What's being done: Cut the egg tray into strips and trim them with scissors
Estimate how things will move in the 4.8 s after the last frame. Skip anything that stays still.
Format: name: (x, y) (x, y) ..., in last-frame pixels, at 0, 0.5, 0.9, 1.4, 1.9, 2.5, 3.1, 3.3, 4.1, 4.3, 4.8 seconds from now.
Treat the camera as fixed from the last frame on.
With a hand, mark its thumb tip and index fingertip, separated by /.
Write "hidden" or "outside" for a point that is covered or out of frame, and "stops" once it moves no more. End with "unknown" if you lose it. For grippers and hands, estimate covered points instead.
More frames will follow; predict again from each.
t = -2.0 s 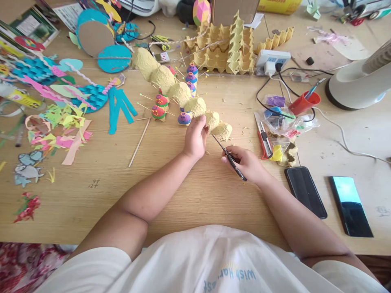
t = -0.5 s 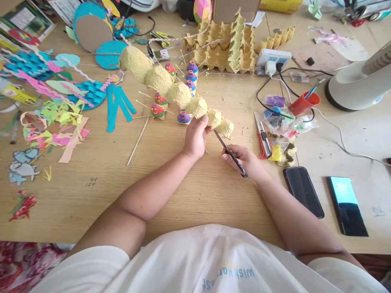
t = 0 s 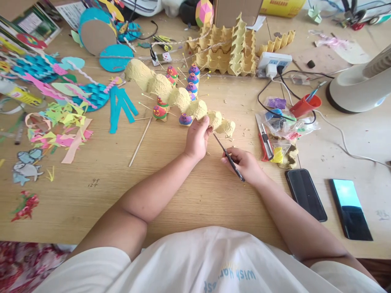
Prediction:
yellow egg tray strip: (183, 100) (181, 111) (181, 109) (180, 109) (180, 109) (179, 111) (189, 131) (189, 132) (195, 133) (199, 127) (213, 117)
black-handled scissors: (229, 156) (233, 155) (232, 154) (231, 152) (231, 152) (233, 152) (240, 147) (239, 148) (242, 146) (245, 145) (247, 146)
left hand: (208, 113)/(206, 119) (208, 113)/(206, 118) (210, 116)/(209, 121) (209, 114)/(207, 120) (210, 115)/(208, 121) (208, 115)/(206, 118) (208, 121)/(214, 130) (207, 122)/(215, 131) (225, 133)/(223, 134) (227, 136)/(226, 132) (225, 130)/(228, 131)
right hand: (218, 160)/(224, 161) (221, 158)/(227, 160) (222, 157)/(228, 160) (220, 157)/(226, 159) (220, 158)/(225, 158) (222, 158)/(227, 157) (230, 151)/(232, 145) (229, 150)/(233, 145) (230, 150)/(232, 147) (238, 149)/(235, 149) (247, 153)/(238, 152)

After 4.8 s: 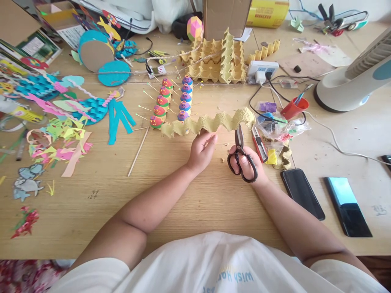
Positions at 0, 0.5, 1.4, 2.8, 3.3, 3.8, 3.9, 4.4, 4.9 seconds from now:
yellow egg tray strip: (206, 124) (208, 138) (210, 162) (199, 163) (198, 163) (199, 163) (199, 163) (197, 164) (184, 159)
black-handled scissors: (240, 150) (244, 146) (234, 149) (232, 150) (232, 150) (234, 150) (235, 152) (237, 147) (236, 145)
right hand: (239, 157)/(232, 156) (243, 148)/(236, 151) (224, 154)/(228, 148) (223, 153)/(226, 148) (223, 153)/(225, 149) (223, 155)/(227, 150) (224, 155)/(227, 150) (229, 148)/(234, 142) (231, 148)/(233, 142)

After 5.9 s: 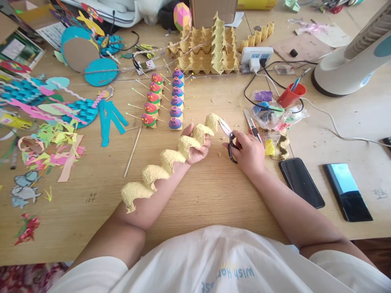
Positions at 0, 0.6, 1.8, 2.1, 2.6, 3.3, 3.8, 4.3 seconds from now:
yellow egg tray strip: (177, 154) (185, 158) (185, 161) (192, 164) stops
left hand: (194, 122)/(197, 132) (200, 123)/(203, 129) (199, 122)/(206, 126) (204, 129)/(212, 125) (206, 131)/(212, 123) (202, 126)/(211, 121) (201, 129)/(213, 124) (200, 123)/(210, 120)

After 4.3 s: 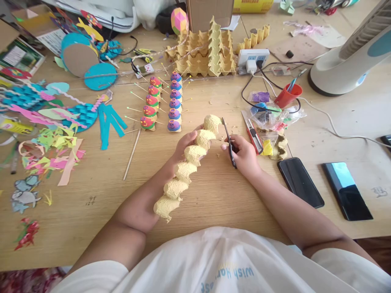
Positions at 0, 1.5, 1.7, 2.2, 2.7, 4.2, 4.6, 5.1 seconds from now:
yellow egg tray strip: (189, 164) (185, 167) (184, 167) (184, 167) (183, 167) (185, 165) (186, 163) (206, 158)
left hand: (198, 124)/(208, 121) (196, 127)/(207, 122) (195, 125)/(207, 122) (197, 125)/(211, 125) (195, 125)/(209, 123) (196, 127)/(208, 125) (197, 124)/(207, 123) (208, 127)/(211, 119)

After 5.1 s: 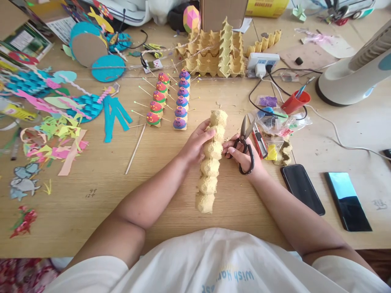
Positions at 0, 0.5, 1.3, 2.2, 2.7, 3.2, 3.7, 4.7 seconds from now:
yellow egg tray strip: (211, 159) (220, 153) (214, 139) (209, 146) (208, 147) (207, 146) (206, 144) (206, 147)
black-handled scissors: (243, 142) (243, 143) (241, 147) (228, 147) (229, 147) (229, 145) (237, 143) (227, 147)
left hand: (216, 128)/(219, 120) (216, 127)/(214, 116) (211, 128)/(216, 135) (207, 130)/(213, 135) (208, 129)/(212, 131) (209, 128)/(210, 131) (207, 127)/(208, 130) (204, 130)/(211, 133)
right hand: (228, 148)/(233, 140) (225, 152)/(232, 141) (223, 152)/(233, 136) (223, 155)/(227, 143) (224, 152)/(227, 143) (226, 151)/(227, 144) (229, 147)/(232, 142) (225, 155)/(225, 141)

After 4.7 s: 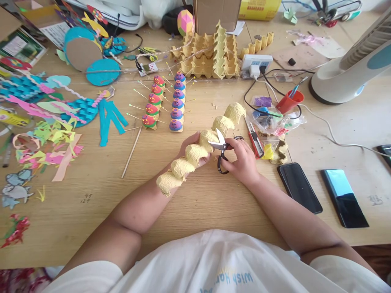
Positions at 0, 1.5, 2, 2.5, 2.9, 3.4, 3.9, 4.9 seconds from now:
yellow egg tray strip: (202, 148) (201, 146) (205, 142) (208, 142) (203, 138) (203, 138) (203, 139) (201, 141)
left hand: (200, 131)/(207, 134) (200, 129)/(203, 132) (199, 125)/(207, 131) (202, 128)/(211, 133) (196, 123)/(209, 129) (195, 122)/(207, 128) (196, 121)/(209, 127) (200, 124)/(207, 128)

